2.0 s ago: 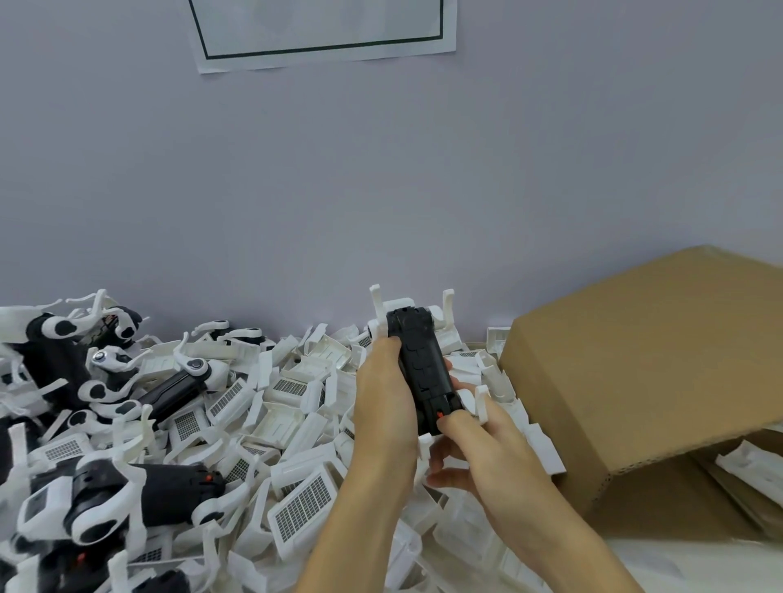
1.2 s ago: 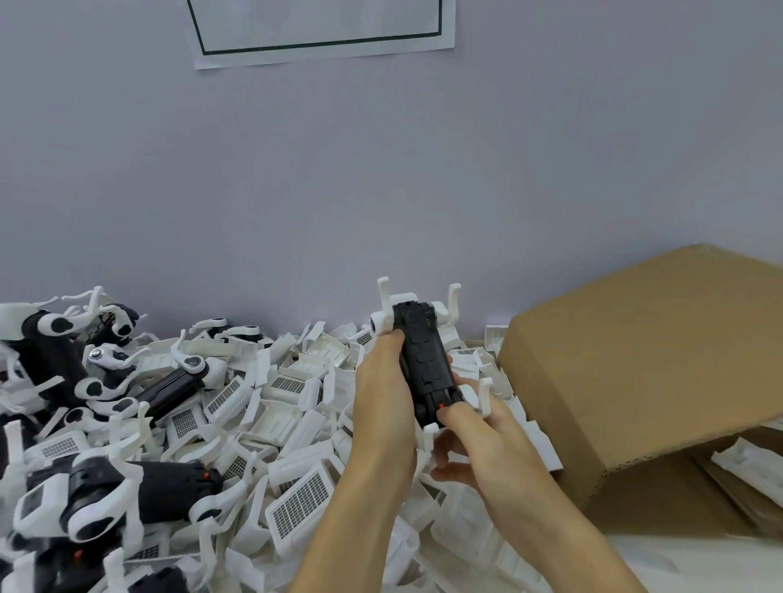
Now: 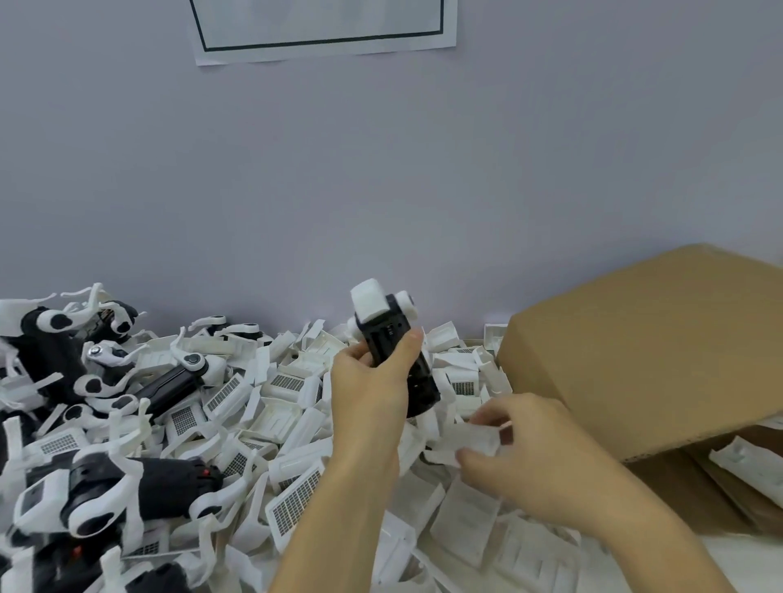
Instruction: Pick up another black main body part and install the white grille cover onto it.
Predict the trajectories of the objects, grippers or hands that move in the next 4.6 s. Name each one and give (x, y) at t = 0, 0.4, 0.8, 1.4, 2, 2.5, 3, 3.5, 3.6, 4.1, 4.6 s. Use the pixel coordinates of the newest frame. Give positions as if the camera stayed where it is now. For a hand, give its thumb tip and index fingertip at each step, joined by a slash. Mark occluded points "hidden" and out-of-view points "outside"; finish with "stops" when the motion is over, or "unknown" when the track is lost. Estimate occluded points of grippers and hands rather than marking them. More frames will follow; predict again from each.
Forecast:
black robot dog body with white legs: (396, 352) (432, 352) (476, 360) (483, 356) (484, 361) (489, 374) (493, 375) (488, 371) (485, 369) (480, 356) (478, 351)
white grille cover: (467, 441) (492, 380) (494, 367) (497, 361) (482, 358) (488, 370) (492, 370) (487, 366) (484, 366) (481, 349) (477, 343)
left hand: (417, 327)/(402, 336) (462, 344)/(452, 340) (462, 344)/(500, 332) (476, 331)/(513, 320) (468, 318)/(502, 344) (469, 321)/(507, 358) (474, 318)/(505, 367) (475, 338)/(503, 365) (469, 336)/(499, 361) (468, 351)/(486, 344) (467, 348)/(484, 340)
right hand: (457, 450)/(469, 444) (483, 375)/(492, 335) (479, 343)/(483, 354) (477, 344)/(482, 364) (503, 322)/(459, 349) (504, 330)/(459, 347) (501, 327)/(462, 351) (491, 340)/(458, 352) (491, 340)/(457, 352) (496, 349)/(462, 337) (486, 346)/(463, 337)

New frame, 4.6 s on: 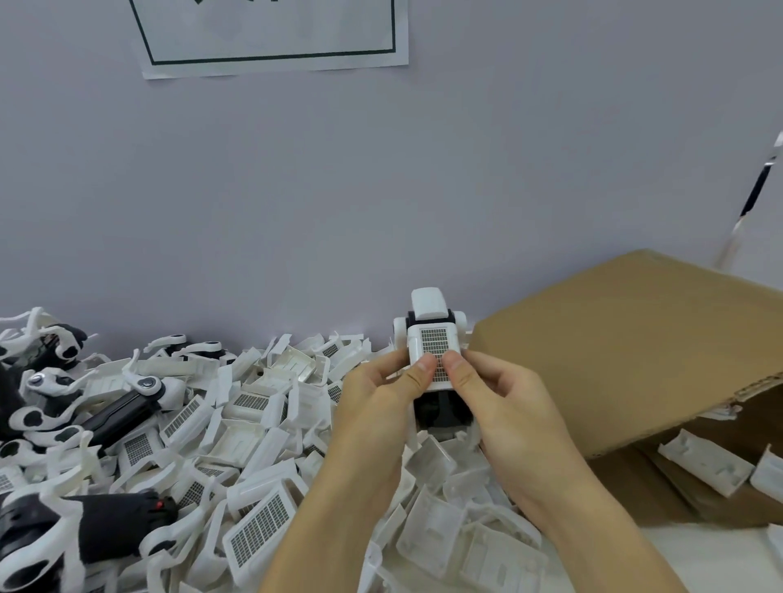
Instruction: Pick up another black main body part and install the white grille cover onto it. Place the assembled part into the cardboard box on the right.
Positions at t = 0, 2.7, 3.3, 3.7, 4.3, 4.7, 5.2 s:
black robot dog body with white legs: (122, 417) (91, 392) (243, 168) (406, 361) (430, 376) (443, 366) (474, 378)
left hand: (426, 360)/(443, 350) (137, 376)/(146, 347) (253, 202)/(247, 195) (382, 327)/(380, 334) (438, 341)/(405, 337) (450, 344)/(422, 323) (472, 392)/(450, 308)
right hand: (443, 357)/(421, 349) (418, 451)/(403, 465) (439, 426)/(417, 425) (403, 437)/(408, 371) (411, 411)/(423, 394) (419, 405)/(430, 388) (473, 369)/(488, 330)

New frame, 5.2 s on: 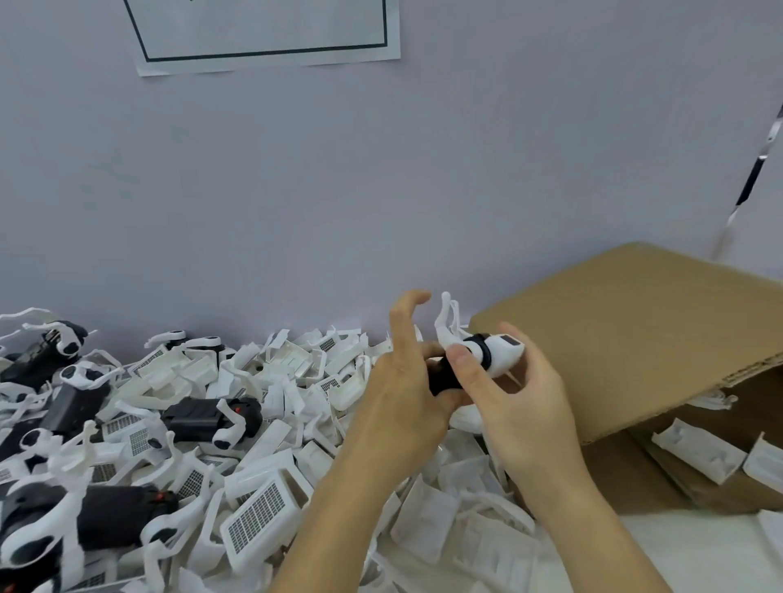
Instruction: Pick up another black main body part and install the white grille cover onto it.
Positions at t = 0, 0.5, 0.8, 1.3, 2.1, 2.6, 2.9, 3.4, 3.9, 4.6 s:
black robot dog body with white legs: (462, 364) (475, 372) (474, 368) (383, 340) (411, 345) (412, 347) (413, 347) (416, 346) (416, 347) (380, 338)
left hand: (465, 382)/(442, 298) (489, 393)/(479, 355) (483, 390)/(491, 359) (373, 309)/(393, 308) (386, 321)/(422, 323) (388, 323)/(420, 325) (392, 322)/(421, 320) (394, 322)/(422, 317) (395, 320)/(419, 317) (397, 312)/(389, 315)
right hand: (463, 357)/(480, 320) (469, 339)/(474, 356) (469, 335)/(471, 354) (478, 375)/(458, 351) (418, 376)/(405, 364) (415, 392)/(398, 377) (416, 390)/(401, 380) (421, 381)/(403, 375) (421, 394)/(401, 383) (436, 372)/(429, 333)

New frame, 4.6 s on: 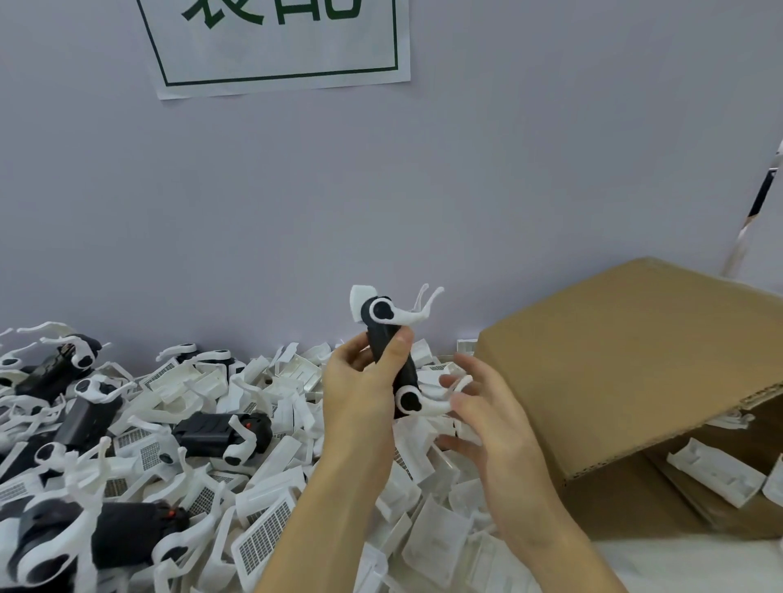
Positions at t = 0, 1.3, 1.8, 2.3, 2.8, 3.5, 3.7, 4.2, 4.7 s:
black robot dog body with white legs: (390, 355) (378, 346) (400, 348) (390, 347) (425, 357) (444, 363) (466, 373) (447, 373) (461, 374)
white grille cover: hidden hidden hidden (460, 396) (475, 379) (467, 377) (478, 374) (448, 368) (461, 374)
left hand: (408, 329)/(399, 331) (384, 331)/(371, 320) (402, 333)/(389, 321) (389, 328)/(379, 318) (435, 358)/(425, 335) (435, 353)/(467, 325) (445, 347)/(481, 327) (440, 334)/(468, 338) (448, 333)/(475, 337)
right hand: (448, 391)/(440, 351) (407, 440)/(422, 420) (408, 435)/(404, 403) (458, 395)/(438, 376) (466, 387)/(444, 390) (449, 368)/(452, 355) (463, 357)/(467, 352) (443, 371)/(441, 351) (487, 347)/(445, 350)

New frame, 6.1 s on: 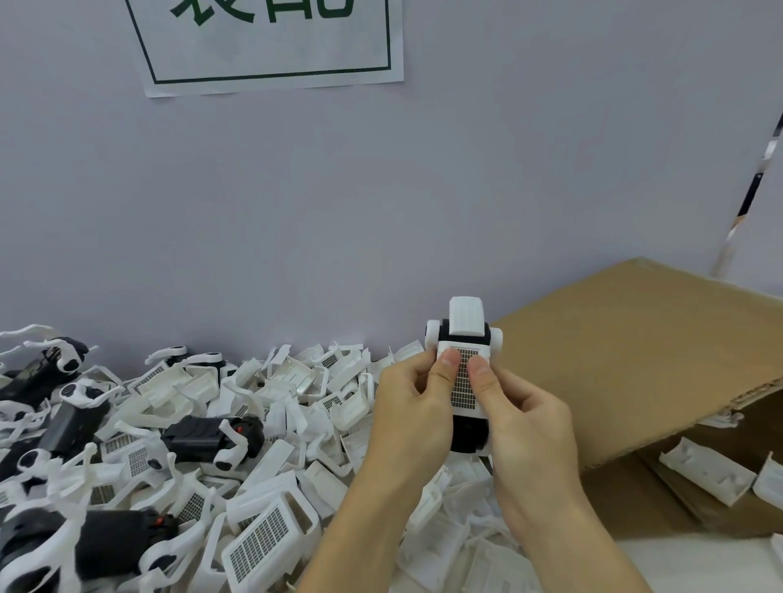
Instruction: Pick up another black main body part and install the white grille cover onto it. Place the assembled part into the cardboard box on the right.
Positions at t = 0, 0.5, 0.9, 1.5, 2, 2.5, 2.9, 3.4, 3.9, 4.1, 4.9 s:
black robot dog body with white legs: (465, 383) (458, 366) (455, 370) (462, 346) (430, 370) (425, 389) (625, 265) hidden hidden hidden hidden
white grille cover: (464, 379) (458, 358) (455, 363) (468, 338) (435, 360) (435, 379) hidden hidden hidden hidden hidden
black robot dog body with white legs: (209, 439) (209, 439) (209, 439) (209, 439) (209, 439) (209, 439) (209, 439) (209, 439) (209, 439) (238, 423) (432, 314)
left hand: (449, 345)/(482, 363) (447, 358)/(468, 350) (452, 376)/(464, 356) (423, 344)/(447, 341) (368, 325)/(385, 309) (375, 326)/(390, 317) (346, 305)/(371, 290) (395, 338)/(422, 339) (338, 415)/(339, 401) (218, 454)/(251, 401) (449, 375)/(416, 301)
right hand: (471, 366)/(448, 356) (469, 368)/(444, 347) (463, 375)/(446, 355) (448, 376)/(455, 372) (458, 405)/(446, 358) (434, 426)/(447, 425) (591, 294)/(570, 293) (541, 353)/(511, 355) (420, 472)/(396, 483) (412, 474)/(392, 485) (452, 388)/(411, 407)

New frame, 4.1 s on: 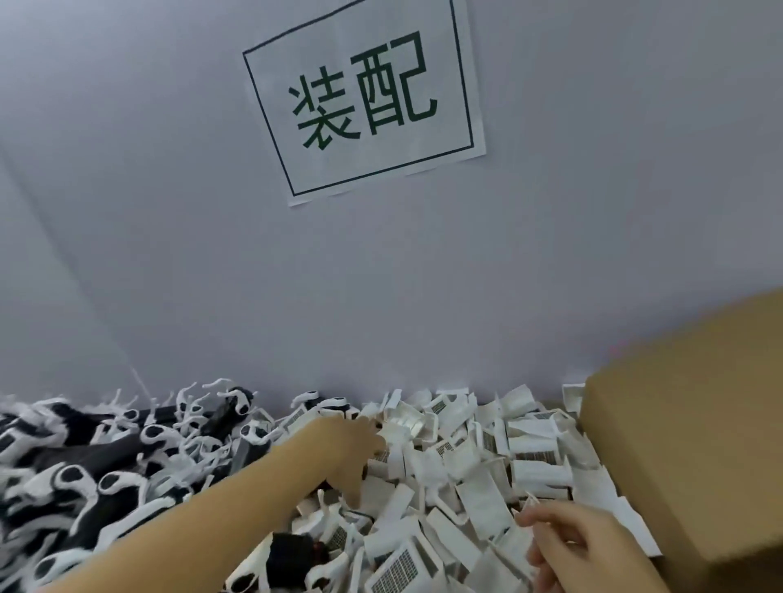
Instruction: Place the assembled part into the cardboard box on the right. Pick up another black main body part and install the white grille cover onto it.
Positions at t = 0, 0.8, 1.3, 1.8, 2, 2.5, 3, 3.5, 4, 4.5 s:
black robot dog body with white legs: (365, 470) (532, 397) (583, 449) (507, 452) (519, 460) (519, 460) (536, 468) (552, 489) (542, 478) (477, 452)
left hand: (352, 492)/(374, 445) (556, 439)/(516, 370) (536, 443)/(558, 458) (517, 430)/(533, 432) (532, 442)/(545, 437) (531, 439)/(548, 433) (544, 477)/(568, 452) (578, 498)/(589, 477) (559, 483)/(568, 462) (470, 410)/(502, 424)
right hand: (530, 532)/(510, 542) (564, 446)/(522, 463) (540, 470)/(549, 455) (485, 494)/(518, 442) (495, 488)/(535, 450) (501, 489)/(525, 459) (535, 477)/(567, 403) (541, 454)/(573, 424) (545, 454)/(586, 417) (568, 459)/(523, 463)

